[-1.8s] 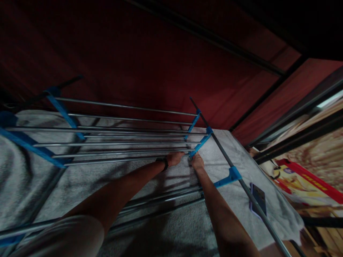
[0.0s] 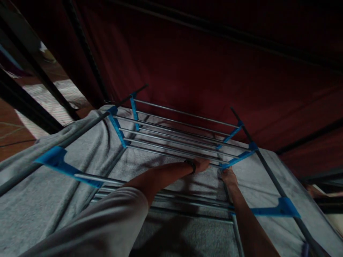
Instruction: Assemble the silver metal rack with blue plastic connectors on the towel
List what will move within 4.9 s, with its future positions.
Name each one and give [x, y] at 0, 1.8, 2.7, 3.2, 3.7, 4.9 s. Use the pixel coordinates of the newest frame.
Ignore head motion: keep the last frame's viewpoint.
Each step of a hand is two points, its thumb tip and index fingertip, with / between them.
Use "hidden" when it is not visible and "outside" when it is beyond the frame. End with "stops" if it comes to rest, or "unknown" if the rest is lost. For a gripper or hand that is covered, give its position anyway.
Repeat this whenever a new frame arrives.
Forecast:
silver metal rack with blue connectors: [174, 153] [169, 160] [169, 160] [169, 160] [169, 169] [169, 159]
silver metal rod: [166, 192] [142, 174] [142, 172] [148, 172] [169, 180] [142, 172]
right hand: [224, 176]/[223, 169] [229, 191]/[223, 179] outside/[279, 249] [262, 228]/[267, 209] [257, 217]/[257, 207] [264, 224]/[254, 212]

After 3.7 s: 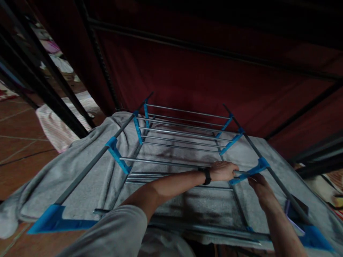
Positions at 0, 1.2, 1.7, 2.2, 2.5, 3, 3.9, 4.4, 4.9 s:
silver metal rack with blue connectors: [180, 153] [179, 145] stops
silver metal rod: [180, 166] [163, 162] [164, 162] [165, 161] [166, 162] [168, 162] [170, 163] [173, 163] [175, 164]
left hand: [236, 175]/[238, 174] [237, 172]/[233, 175] [237, 172]/[233, 174] [229, 171]/[234, 168] [229, 171]/[234, 169] [230, 171]/[234, 168] [232, 173]/[234, 171] [224, 172]/[224, 169] [222, 170]/[223, 170]

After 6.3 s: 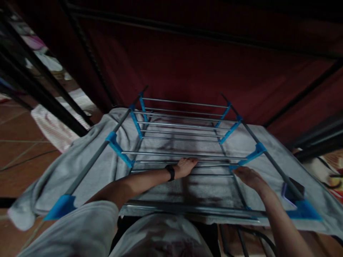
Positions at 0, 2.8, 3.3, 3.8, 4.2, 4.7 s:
left hand: [190, 166]/[198, 163] [126, 150]/[133, 157] [125, 151]/[133, 156] stops
right hand: [233, 171]/[233, 174] [161, 164]/[160, 162] stops

